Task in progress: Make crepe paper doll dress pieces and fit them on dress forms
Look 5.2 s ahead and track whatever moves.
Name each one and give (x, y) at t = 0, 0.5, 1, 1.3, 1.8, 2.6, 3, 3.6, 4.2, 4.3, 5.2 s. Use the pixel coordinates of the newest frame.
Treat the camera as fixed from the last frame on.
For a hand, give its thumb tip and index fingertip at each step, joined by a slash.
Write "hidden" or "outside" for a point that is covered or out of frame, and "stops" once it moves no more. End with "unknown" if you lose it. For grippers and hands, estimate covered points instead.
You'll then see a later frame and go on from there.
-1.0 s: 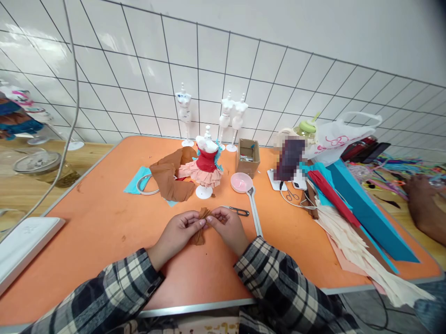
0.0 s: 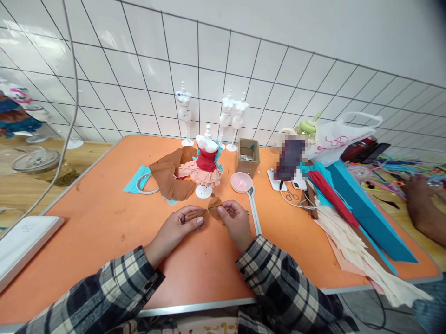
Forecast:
brown crepe paper bow: (207, 211) (200, 215) (200, 213) (204, 226) (205, 223) (203, 217) (199, 210) stops
black-handled thread snips: (247, 212) (247, 212) (247, 212) (247, 212) (247, 212) (226, 211) (222, 203) (204, 220) stops
left hand: (204, 218)/(203, 212) (198, 211)/(200, 209) (203, 216)/(207, 214) (201, 228)/(204, 228) (205, 228)/(208, 232) (201, 219)/(199, 231) (196, 213)/(197, 223) (198, 215)/(197, 225) stops
right hand: (217, 209)/(219, 209) (211, 219)/(206, 214) (204, 225)/(204, 211) (195, 237)/(200, 214) (205, 224)/(205, 222) (220, 215)/(219, 209) (228, 212)/(226, 212) (207, 223)/(205, 226) stops

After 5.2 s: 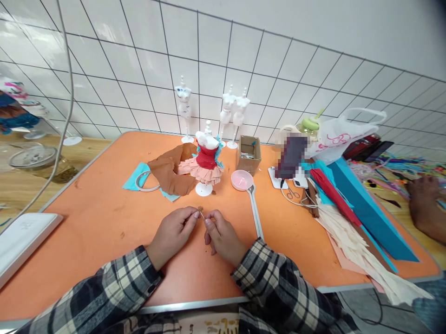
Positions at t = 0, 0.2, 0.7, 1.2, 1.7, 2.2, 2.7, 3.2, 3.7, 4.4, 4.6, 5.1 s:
brown crepe paper bow: (200, 210) (200, 209) (202, 213) (204, 215) (203, 217) (203, 217) (203, 214) (202, 213) (203, 215) (204, 218) (204, 219) (190, 208)
black-handled thread snips: (204, 218) (204, 218) (205, 219) (207, 221) (207, 222) (207, 222) (206, 220) (206, 220) (206, 221) (207, 223) (207, 223) (216, 208)
left hand: (197, 214)/(198, 222) (198, 215)/(198, 223) (201, 215)/(196, 230) (202, 219)/(201, 229) (203, 219)/(196, 232) (203, 219)/(196, 233) (202, 217)/(199, 228) (201, 215)/(198, 227) (202, 218)/(199, 228) (203, 220)/(198, 232) (202, 220)/(197, 232) (194, 207)/(197, 216)
right hand: (206, 220)/(204, 223) (206, 221)/(204, 224) (206, 222)/(206, 223) (207, 221)/(208, 222) (206, 224)/(210, 226) (205, 224)/(209, 228) (207, 220)/(208, 223) (207, 219)/(209, 224) (207, 220)/(209, 225) (206, 224)/(211, 227) (206, 223)/(211, 228) (217, 211)/(211, 203)

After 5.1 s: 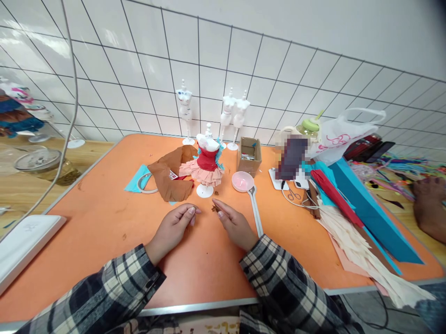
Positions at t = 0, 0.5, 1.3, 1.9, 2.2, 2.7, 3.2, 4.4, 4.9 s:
brown crepe paper bow: (191, 210) (189, 207) (174, 205) (170, 199) (167, 198) (170, 200) (185, 216) (188, 209) (191, 210)
black-handled thread snips: (217, 210) (218, 217) (215, 216) (207, 216) stops
left hand: (195, 209)/(198, 217) (197, 213)/(197, 213) (193, 208)/(180, 205) (188, 198)/(176, 199) (186, 196)/(173, 197) (189, 200)/(178, 202) (193, 210)/(190, 208) (192, 204)/(195, 202) (195, 212)/(196, 198)
right hand: (218, 213)/(213, 204) (216, 219)/(212, 205) (218, 222)/(212, 213) (216, 200)/(215, 201) (193, 220)/(190, 217) (193, 212)/(191, 213) (205, 207)/(195, 207) (227, 193)/(221, 188) (249, 144)/(251, 147)

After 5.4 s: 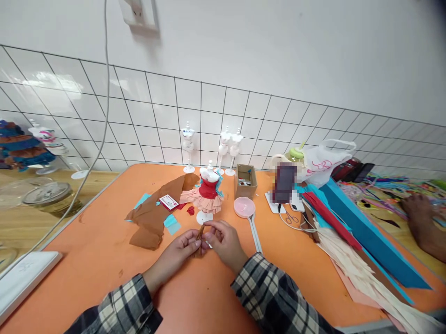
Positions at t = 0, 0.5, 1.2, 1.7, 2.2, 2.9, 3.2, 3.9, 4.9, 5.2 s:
brown crepe paper bow: (199, 240) (205, 239) (203, 250) (201, 253) (200, 240) (201, 249) (199, 242) (201, 245) (203, 249) (199, 242)
left hand: (203, 241)/(205, 242) (204, 244)/(204, 242) (206, 245)/(202, 247) (205, 243)/(204, 251) (199, 238)/(199, 230) (204, 244)/(201, 247) (198, 235)/(196, 238) (204, 247)/(200, 231) (204, 242)/(201, 244) (201, 238)/(197, 241)
right hand: (207, 236)/(205, 228) (204, 242)/(207, 234) (203, 243)/(204, 238) (205, 240)/(205, 239) (207, 239)/(209, 239) (206, 240)/(205, 239) (205, 240)/(207, 240) (209, 236)/(211, 236) (207, 239)/(209, 239) (203, 243)/(206, 237)

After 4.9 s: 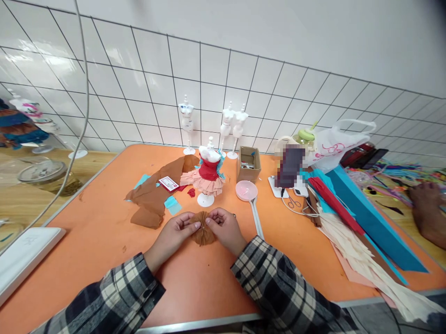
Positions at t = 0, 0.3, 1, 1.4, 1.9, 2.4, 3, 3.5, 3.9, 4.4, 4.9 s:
brown crepe paper bow: (203, 229) (199, 222) (203, 219) (209, 221) (203, 218) (208, 189) (215, 170) (219, 171) (220, 174) (218, 172) (217, 172)
dress form with red, pink and blue dress: (208, 171) (208, 171) (208, 171) (208, 171) (208, 171) (207, 170) (216, 174) stops
left hand: (204, 223)/(200, 224) (200, 218)/(197, 221) (201, 221)/(200, 226) (203, 223)/(202, 222) (201, 224)/(197, 215) (204, 195)/(203, 191) (211, 200)/(211, 207) (212, 202)/(213, 210) (210, 205)/(211, 212) stops
right hand: (206, 220)/(209, 220) (203, 223)/(205, 218) (206, 231)/(206, 210) (203, 227)/(209, 225) (201, 226)/(204, 224) (211, 194)/(210, 191) (218, 173)/(224, 169) (222, 173)/(234, 167) (221, 174)/(241, 148) (222, 173)/(235, 151) (213, 188)/(204, 171)

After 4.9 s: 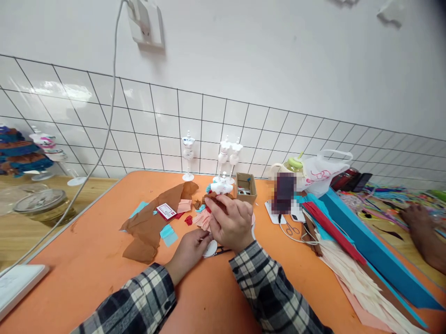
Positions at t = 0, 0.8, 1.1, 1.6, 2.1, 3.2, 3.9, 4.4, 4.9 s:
brown crepe paper bow: (217, 200) (214, 198) (214, 197) (229, 207) (225, 196) hidden hidden hidden hidden
dress form with red, pink and blue dress: (216, 204) (214, 204) (214, 204) (223, 212) (224, 207) (205, 196) (193, 198) (220, 205) (213, 188)
brown crepe paper sheet: (149, 222) (149, 222) (149, 222) (149, 222) (149, 222) (149, 222) (149, 222) (149, 222) (164, 203)
left hand: (211, 236)/(211, 245) (210, 234)/(210, 243) (210, 234)/(210, 242) (208, 235)/(205, 245) (209, 235)/(209, 241) (200, 223)/(203, 228) (198, 223)/(199, 225) (206, 231)/(205, 224) (197, 223)/(196, 209)
right hand: (213, 217)/(205, 200) (216, 214)/(210, 201) (215, 213)/(209, 201) (224, 203)/(228, 196) (242, 199)/(229, 192) (228, 225)/(223, 212) (215, 232)/(209, 229) (211, 230)/(209, 224) (212, 209)/(207, 207)

